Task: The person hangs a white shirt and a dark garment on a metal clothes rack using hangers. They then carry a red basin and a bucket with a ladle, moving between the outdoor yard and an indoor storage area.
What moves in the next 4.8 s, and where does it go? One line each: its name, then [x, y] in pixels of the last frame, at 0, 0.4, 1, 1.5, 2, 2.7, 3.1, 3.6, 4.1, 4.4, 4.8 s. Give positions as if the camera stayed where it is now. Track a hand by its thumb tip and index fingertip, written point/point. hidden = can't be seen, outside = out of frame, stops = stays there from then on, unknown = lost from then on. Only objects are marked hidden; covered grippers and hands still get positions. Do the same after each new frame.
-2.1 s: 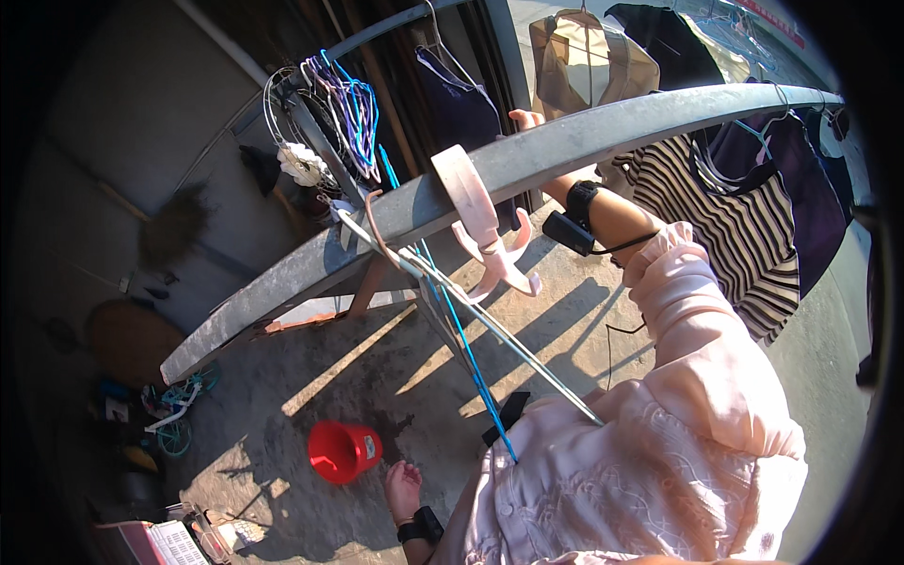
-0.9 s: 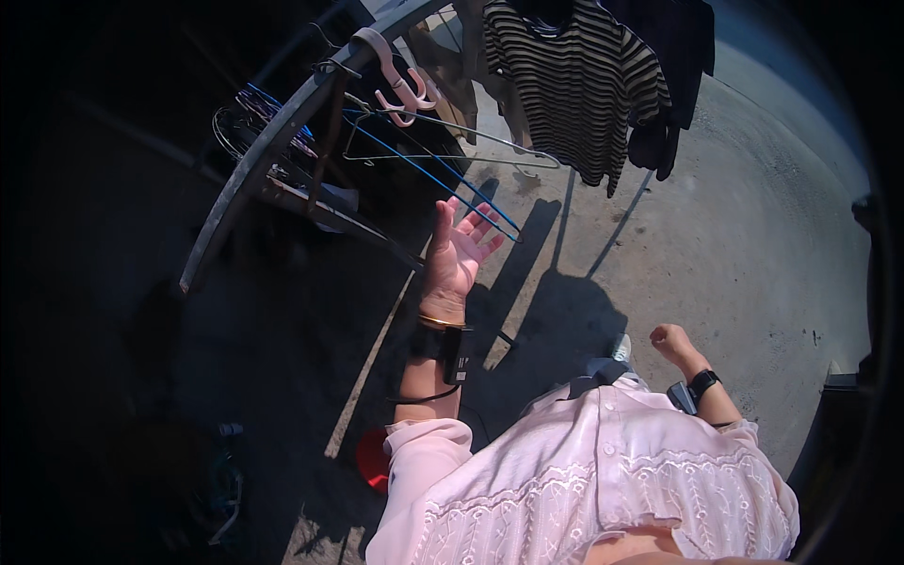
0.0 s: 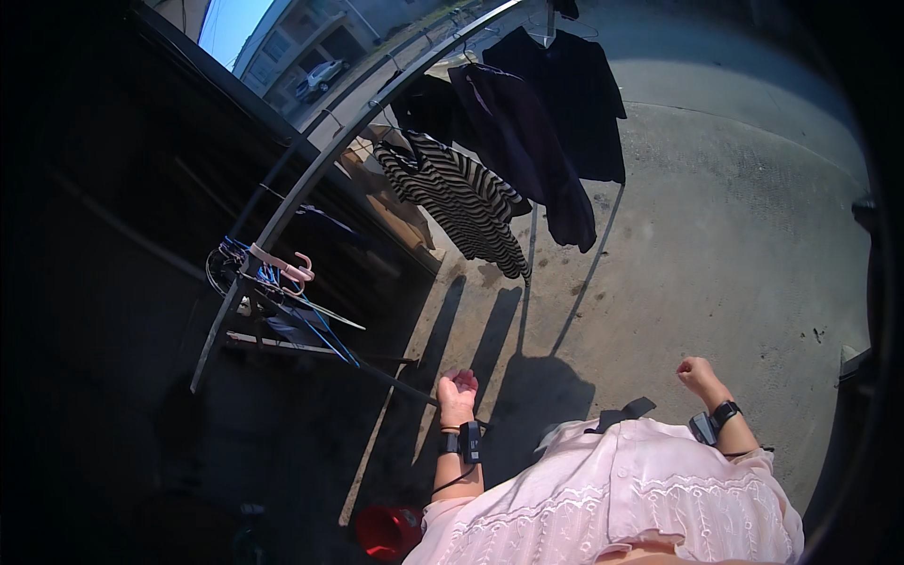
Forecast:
red plastic bucket: [387, 533] [387, 533] [387, 533] [387, 533] [387, 533] [387, 533] [387, 533] [387, 533] [379, 528] [371, 537] [349, 555]
left hand: [453, 368]/[454, 369] [505, 288]/[501, 282] [461, 248]/[458, 248] [548, 125]/[563, 129] [733, 538]/[739, 436] unknown
right hand: [682, 376]/[681, 373] [704, 356]/[702, 355] [671, 251]/[670, 251] [625, 269]/[623, 273] [604, 329]/[602, 331] [492, 482]/[492, 479] [426, 517]/[429, 515] [428, 522]/[432, 518] [414, 515]/[419, 516] [409, 521]/[413, 521] [398, 553]/[401, 552]

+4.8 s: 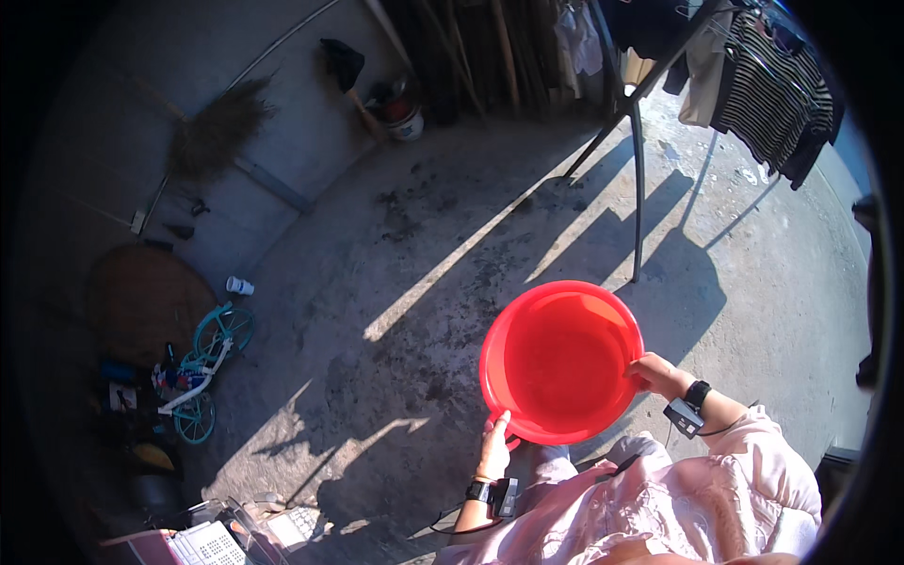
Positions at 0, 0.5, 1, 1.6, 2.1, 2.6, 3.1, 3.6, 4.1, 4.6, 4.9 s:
red plastic bucket: [561, 363] [806, 357] hidden hidden hidden hidden hidden hidden hidden hidden hidden
left hand: [511, 420]/[506, 415] [730, 362]/[729, 360] [840, 315]/[840, 317] unknown
right hand: [630, 373]/[626, 374] [806, 402]/[801, 394] [852, 382]/[856, 370] unknown

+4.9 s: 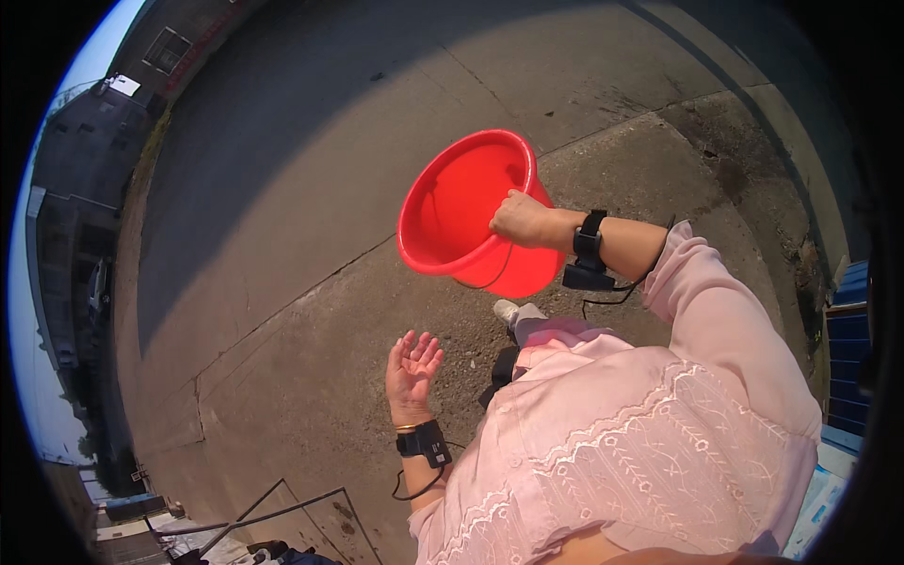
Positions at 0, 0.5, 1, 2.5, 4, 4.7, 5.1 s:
red plastic bucket: [477, 215] [265, 383] [201, 434] [148, 451] [144, 482] [135, 475] [137, 477]
left hand: [396, 344]/[411, 337] [294, 429]/[302, 419] [232, 454]/[234, 452] [159, 470]/[159, 469] [140, 482]/[140, 480] stops
right hand: [514, 235]/[513, 236] [280, 387]/[280, 386] [207, 416]/[204, 423] [144, 436]/[145, 438] [141, 479]/[142, 481] [134, 475]/[134, 475] [118, 459]/[118, 460]

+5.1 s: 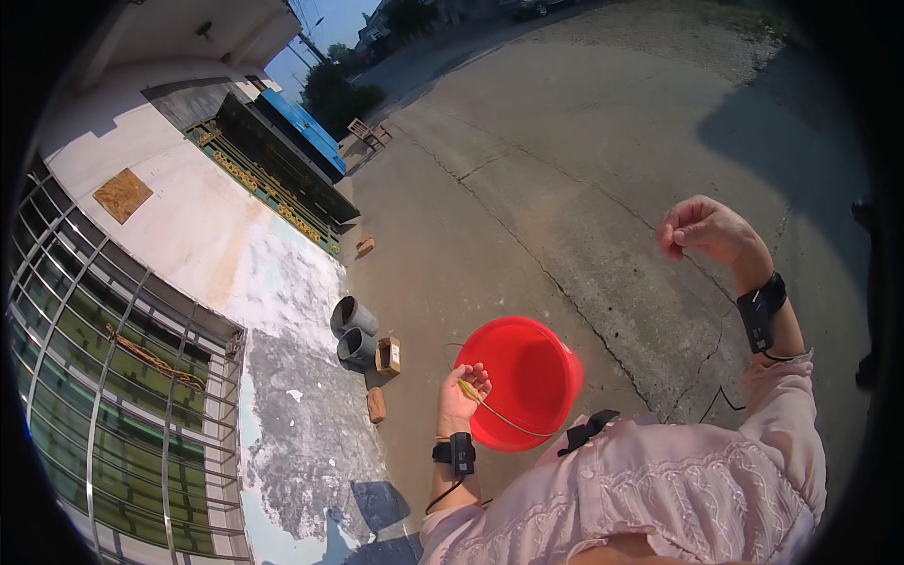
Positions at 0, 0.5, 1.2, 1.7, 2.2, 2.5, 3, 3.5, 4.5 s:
red plastic bucket: [517, 383] [403, 294] [378, 163] [377, 134] [363, 138] [357, 150] [349, 162] [340, 160] [323, 155]
left hand: [461, 366]/[466, 368] [382, 276]/[385, 281] [367, 158]/[371, 154] [368, 133]/[373, 132] [356, 134]/[358, 133] [348, 150]/[350, 149] [338, 165]/[337, 165] [330, 162]/[329, 162] [316, 156]/[316, 155]
right hand: [682, 238]/[675, 243] [566, 143]/[577, 143] [373, 161]/[375, 168] [371, 140]/[375, 142] [376, 124]/[378, 125] [395, 116]/[398, 117] [380, 121]/[382, 122] [377, 123]/[379, 124] [354, 127]/[357, 128]

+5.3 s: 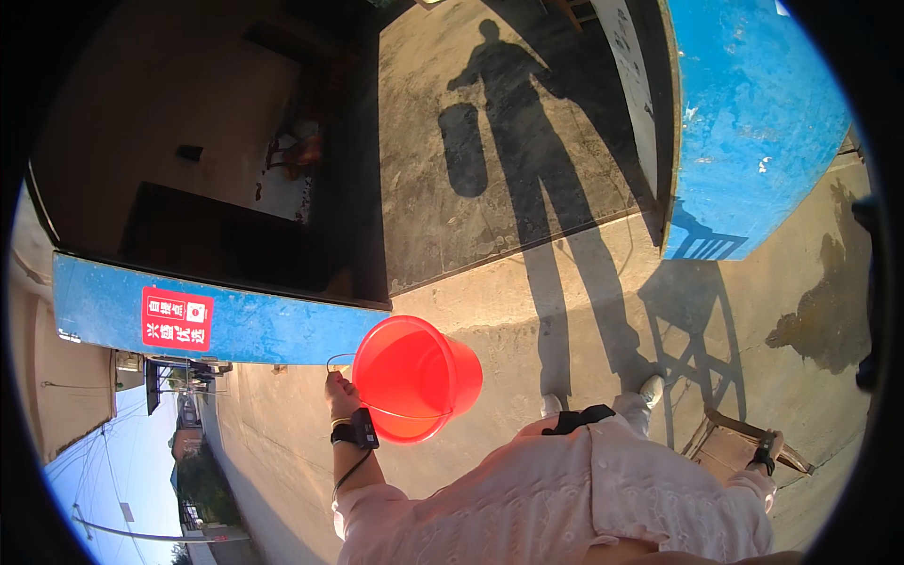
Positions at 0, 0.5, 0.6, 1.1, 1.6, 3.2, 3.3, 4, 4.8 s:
red plastic bucket: [414, 377] [390, 378] [379, 368] [341, 290] [344, 187] outside outside outside outside
wooden slat-back chair: [737, 451] [681, 391] [659, 367] [502, 190] [491, 121] outside outside outside outside
left hand: [339, 371]/[336, 385] [345, 370]/[342, 382] [344, 357]/[340, 368] [304, 285]/[302, 295] [317, 183]/[312, 190] outside outside outside outside
right hand: [773, 431]/[767, 432] [711, 398]/[712, 402] [697, 363]/[699, 366] [552, 159]/[551, 158] [516, 85]/[515, 86] outside outside outside outside

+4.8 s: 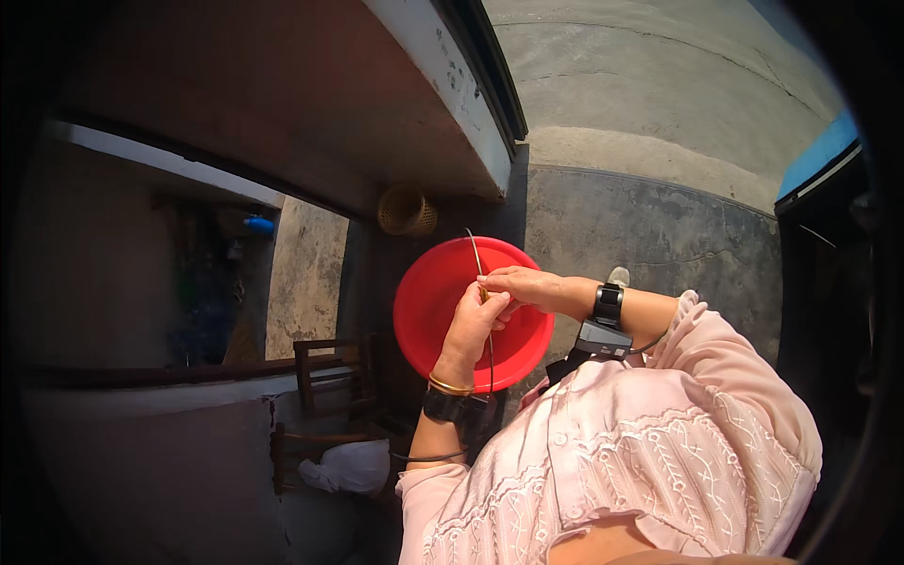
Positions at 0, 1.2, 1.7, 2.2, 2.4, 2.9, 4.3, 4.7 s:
red plastic bucket: [473, 314] [733, 267] [715, 255] [733, 220] [729, 221] [674, 264] [546, 256] [552, 282]
blue folding door: [493, 64] outside outside outside outside outside [528, 16] [537, 15]
left hand: [502, 296]/[506, 293] outside outside outside outside outside outside [549, 11]/outside
right hand: [481, 280]/[485, 306] [765, 279]/[759, 280] [754, 277]/[748, 279] [765, 254]/[758, 257] [761, 254]/[754, 258] [709, 302]/[702, 305] [549, 270]/[545, 270] [548, 287]/[544, 288]

